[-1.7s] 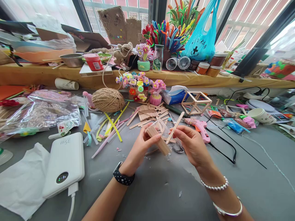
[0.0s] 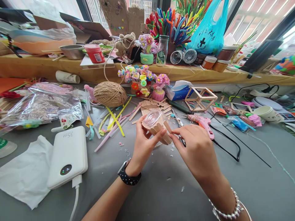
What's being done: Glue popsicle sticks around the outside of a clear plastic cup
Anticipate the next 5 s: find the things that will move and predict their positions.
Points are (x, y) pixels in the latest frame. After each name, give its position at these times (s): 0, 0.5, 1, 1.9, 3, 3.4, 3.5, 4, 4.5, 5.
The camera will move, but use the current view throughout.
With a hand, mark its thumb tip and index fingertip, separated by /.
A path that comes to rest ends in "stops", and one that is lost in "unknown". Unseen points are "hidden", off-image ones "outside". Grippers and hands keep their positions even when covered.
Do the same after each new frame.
clear plastic cup with popsicle sticks: (157, 126) (158, 126) (159, 127) (158, 128) (166, 148) (166, 150) (166, 150) (167, 152) stops
wooden popsicle stick: (168, 128) (167, 129) (167, 129) (167, 130) (167, 144) (169, 145) stops
left hand: (164, 130)/(149, 116) (165, 131)/(149, 116) (166, 131)/(151, 117) (167, 132)/(150, 117) (165, 132)/(158, 120) (167, 134)/(160, 120) stops
right hand: (174, 133)/(173, 136) (173, 132)/(172, 136) (172, 134)/(171, 137) (172, 135)/(171, 138) (170, 172)/(171, 119) (170, 168)/(169, 122) (171, 166)/(169, 122) (172, 166)/(168, 125) (170, 172)/(168, 123) (170, 170)/(175, 117)

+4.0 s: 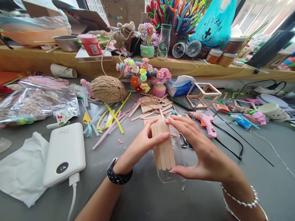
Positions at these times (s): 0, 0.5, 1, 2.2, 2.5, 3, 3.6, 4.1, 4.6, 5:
clear plastic cup with popsicle sticks: (168, 151) (168, 152) (168, 152) (166, 150) (161, 134) (155, 125) (156, 127) (157, 127) (156, 126) (153, 126)
wooden popsicle stick: (170, 146) (170, 146) (169, 146) (168, 145) (162, 133) (154, 124) (157, 126) (158, 127) (157, 125) (154, 125)
left hand: (168, 133)/(163, 119) (168, 131)/(162, 119) (168, 133)/(161, 118) (168, 134)/(162, 118) (159, 123)/(155, 115) (148, 117)/(146, 112) (152, 119)/(146, 114) (152, 119)/(147, 114) (149, 118)/(147, 115) (147, 117)/(145, 114)
right hand: (173, 165)/(169, 122) (171, 172)/(170, 120) (171, 170)/(177, 114) (169, 167)/(171, 119) (167, 167)/(168, 117) (172, 137)/(172, 115) (171, 140)/(172, 116) (172, 142)/(168, 121) (172, 141)/(166, 126) (177, 140)/(168, 128)

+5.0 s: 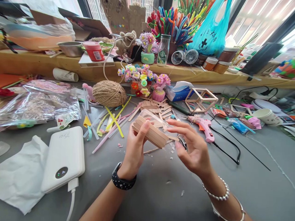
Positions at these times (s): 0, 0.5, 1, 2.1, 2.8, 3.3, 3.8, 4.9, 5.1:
clear plastic cup with popsicle sticks: (153, 130) (156, 134) (164, 151) (165, 146) (167, 132) (162, 154) (166, 155) (154, 148) (153, 148)
wooden popsicle stick: (154, 129) (158, 132) (166, 146) (167, 142) hidden hidden hidden hidden hidden
left hand: (148, 121)/(146, 118) (152, 123)/(149, 119) (164, 132)/(157, 122) (167, 135)/(169, 123) (172, 149)/(157, 115) (131, 152)/(156, 122) (138, 143)/(159, 125) (130, 134)/(154, 126) (131, 135)/(154, 124)
right hand: (176, 144)/(168, 132) (164, 147)/(168, 125) (165, 174)/(168, 123) (159, 162)/(170, 122) (179, 151)/(175, 115) (152, 175)/(167, 131) (152, 174)/(169, 132) (154, 159)/(159, 128) (154, 158)/(158, 128)

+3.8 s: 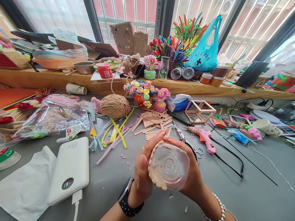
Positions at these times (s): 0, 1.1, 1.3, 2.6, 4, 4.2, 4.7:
clear plastic cup with popsicle sticks: (169, 166) (157, 158) (156, 159) (175, 137) stops
left hand: (143, 153)/(161, 136) (136, 145)/(157, 137) (136, 146)/(157, 135) (167, 147)/(166, 130) (168, 148)/(173, 135) (165, 146)/(170, 134) (169, 151)/(172, 131)
right hand: (156, 185)/(171, 143) (157, 170)/(162, 139) (157, 169)/(161, 139) (182, 140)/(177, 128) (183, 140)/(179, 129) (184, 140)/(179, 129) (182, 141)/(179, 128)

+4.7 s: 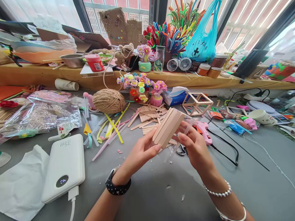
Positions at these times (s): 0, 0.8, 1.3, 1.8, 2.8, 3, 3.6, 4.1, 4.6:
clear plastic cup with popsicle sticks: (171, 131) (175, 129) (176, 126) (175, 127) (172, 126) (171, 126) (169, 128) (168, 128) (164, 130)
left hand: (164, 145)/(168, 125) (159, 142)/(161, 125) (158, 141)/(162, 140) (158, 140)/(162, 137) (156, 141)/(164, 130) (155, 140)/(161, 132) (154, 141)/(157, 136) (155, 139)/(156, 141) (141, 128)/(140, 125)
right hand: (178, 134)/(175, 121) (181, 130)/(177, 121) (181, 129)/(180, 121) (180, 130)/(179, 121) (173, 130)/(179, 120) (171, 131)/(179, 120) (168, 131)/(177, 120) (168, 132)/(175, 121) (167, 130)/(167, 124)

